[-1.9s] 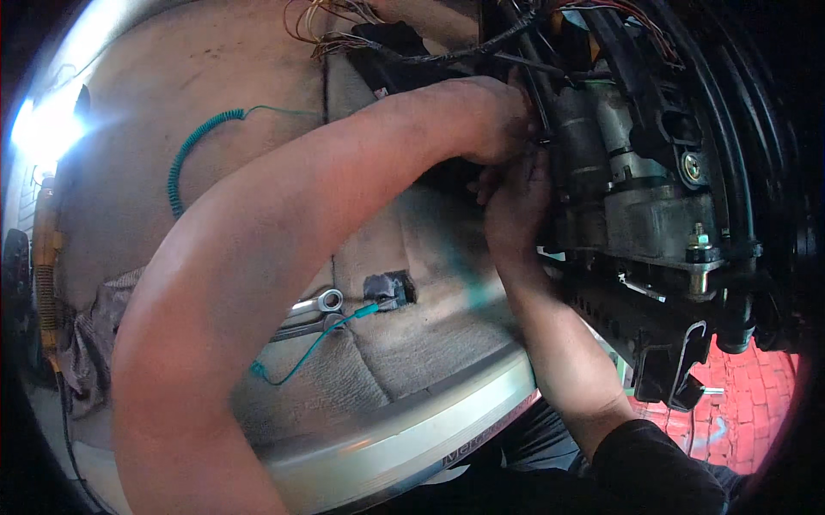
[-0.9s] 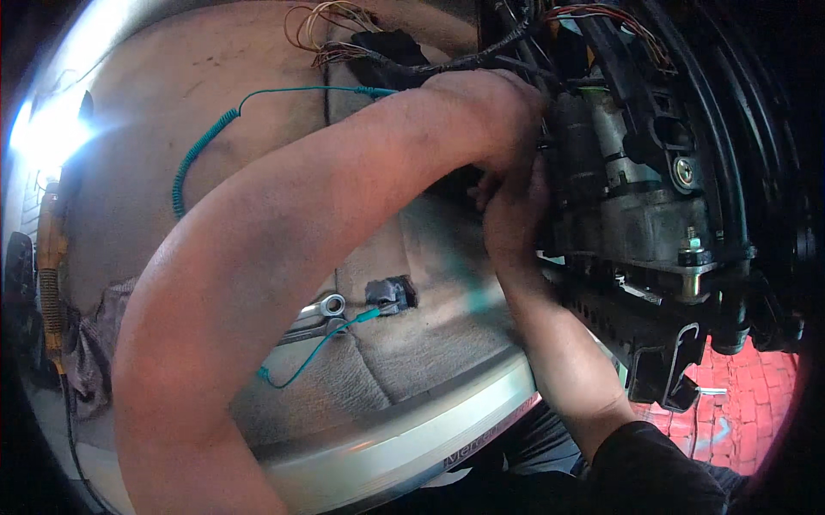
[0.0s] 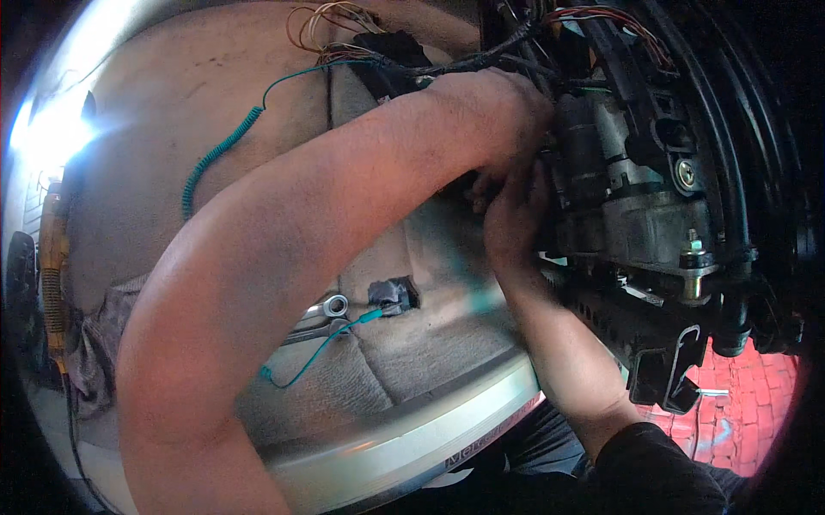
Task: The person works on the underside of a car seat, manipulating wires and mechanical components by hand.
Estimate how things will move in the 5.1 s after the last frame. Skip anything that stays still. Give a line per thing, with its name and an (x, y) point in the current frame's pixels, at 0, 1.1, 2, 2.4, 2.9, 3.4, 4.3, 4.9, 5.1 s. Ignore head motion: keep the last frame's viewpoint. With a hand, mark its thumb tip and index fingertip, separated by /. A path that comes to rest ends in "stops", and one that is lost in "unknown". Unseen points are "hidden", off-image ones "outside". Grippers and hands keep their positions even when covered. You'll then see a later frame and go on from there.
teal circuit test probe with coiled cord: (415, 73) (410, 97) (431, 122) (425, 109) (384, 89) (230, 131) (244, 161) (432, 70) (436, 82)
left hand: (508, 161)/(503, 141) (504, 147)/(509, 132) (529, 163)/(522, 155) (529, 145)/(523, 132) (501, 113)/(505, 91) (513, 161)/(519, 148) (519, 154)/(527, 133) (494, 141)/(519, 116) (505, 137)/(517, 131)
right hand: (521, 153)/(499, 158) (509, 161)/(496, 155) (500, 164)/(498, 161) (504, 151)/(501, 151) (523, 148)/(505, 151) (499, 159)/(502, 150) (486, 157)/(493, 141) (509, 145)/(496, 155) (510, 149)/(498, 155)

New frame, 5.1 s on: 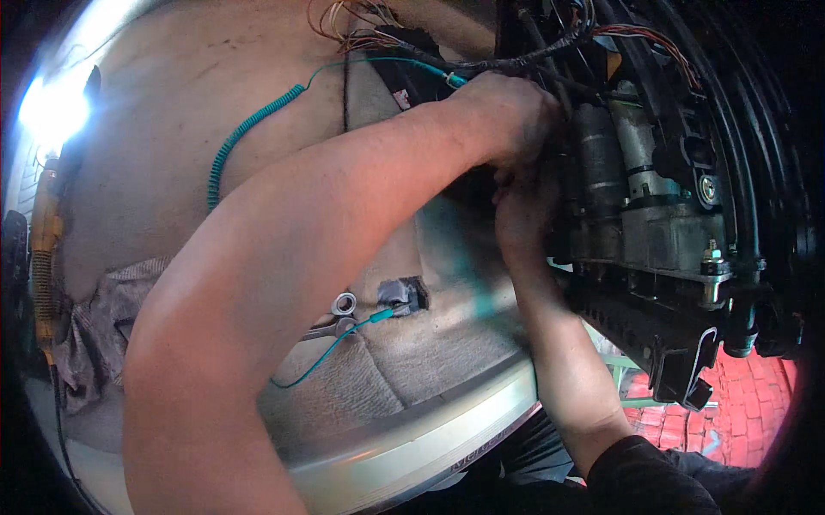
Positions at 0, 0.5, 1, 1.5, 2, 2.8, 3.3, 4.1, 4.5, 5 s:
teal circuit test probe with coiled cord: (451, 79) (442, 80) (226, 122) (215, 152) (206, 150) (417, 157) (205, 152) stops
left hand: (518, 139)/(529, 133) (512, 151)/(533, 133) (529, 163)/(516, 158) (526, 163)/(514, 162) (527, 160)/(531, 147) (530, 163)/(528, 150) (522, 168)/(519, 155) (528, 165)/(525, 155) (526, 166)/(526, 155) (536, 166)/(527, 156)
right hand: (522, 151)/(508, 156) (515, 156)/(499, 158) (522, 154)/(517, 139) (520, 152)/(523, 136) (516, 153)/(528, 135) (488, 153)/(512, 136) (494, 155)/(510, 132) (498, 152)/(502, 132) (494, 155)/(512, 132) (498, 153)/(518, 134)

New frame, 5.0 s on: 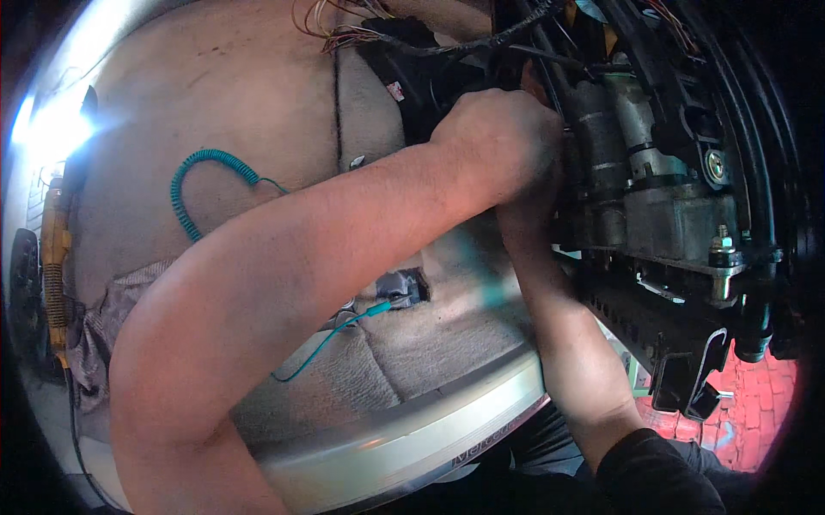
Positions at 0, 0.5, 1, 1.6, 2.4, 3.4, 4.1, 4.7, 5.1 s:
left hand: (541, 153)/(532, 143) (535, 151)/(528, 143) (535, 148)/(523, 141) (538, 145)/(522, 140) (540, 149)/(523, 139) (522, 139)/(512, 137) (531, 128)/(534, 113) (524, 134)/(527, 118) (520, 138)/(529, 119)
right hand: (503, 141)/(523, 120) (500, 144)/(525, 125) (503, 141)/(527, 123) (500, 141)/(526, 120) (493, 139)/(525, 118) (513, 139)/(522, 116) (531, 135)/(532, 123) (529, 139)/(535, 118) (518, 141)/(542, 119)

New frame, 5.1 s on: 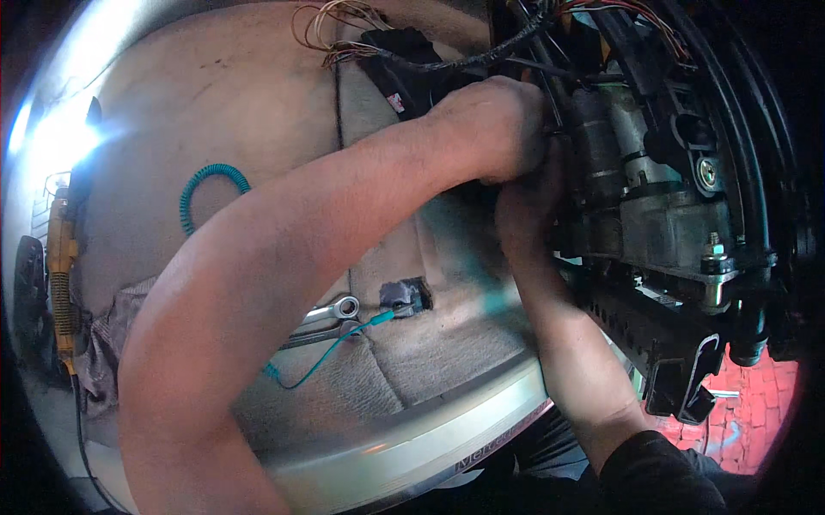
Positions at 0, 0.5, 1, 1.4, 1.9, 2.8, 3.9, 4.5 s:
teal circuit test probe with coiled cord: (213, 169) (215, 168) (214, 171) (214, 170) (217, 167) (216, 168) (438, 104) (224, 150)
left hand: (519, 147)/(528, 128) (524, 147)/(530, 127) (527, 142)/(515, 134) (525, 141)/(519, 132) (507, 152)/(520, 130) (529, 130)/(530, 126) (539, 148)/(530, 143) (529, 151)/(521, 142)
right hand: (517, 150)/(541, 127) (521, 150)/(536, 133) (515, 153)/(528, 127) (514, 154)/(527, 130) (529, 143)/(522, 132) (522, 150)/(523, 138) (503, 142)/(516, 125) (541, 148)/(518, 130)

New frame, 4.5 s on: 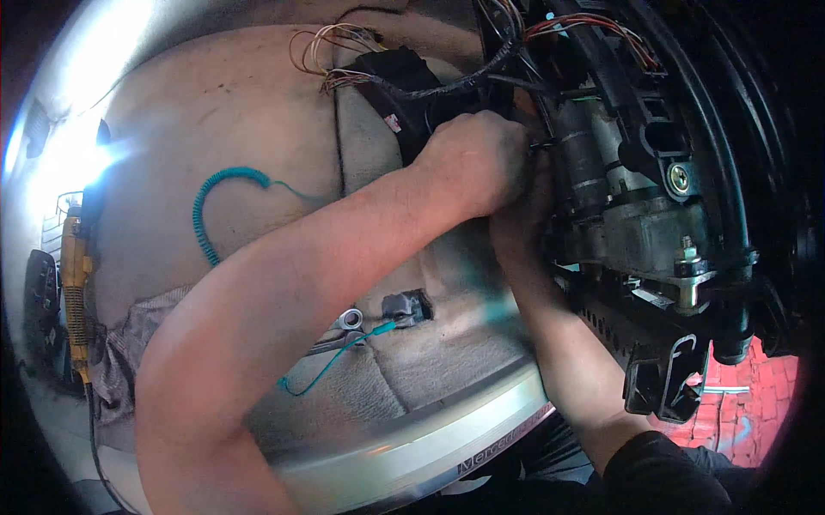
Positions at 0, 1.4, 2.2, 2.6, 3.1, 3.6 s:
teal circuit test probe with coiled cord: (229, 173) (226, 206) (472, 225) (467, 226) (460, 225) (459, 213)
left hand: (521, 162)/(513, 153) (535, 161)/(521, 156) (533, 152)/(529, 148) stops
right hand: (534, 157)/(512, 140) (494, 168)/(515, 151) (510, 169)/(527, 144) (505, 165)/(521, 142) (484, 171)/(520, 142) (491, 166)/(517, 141)

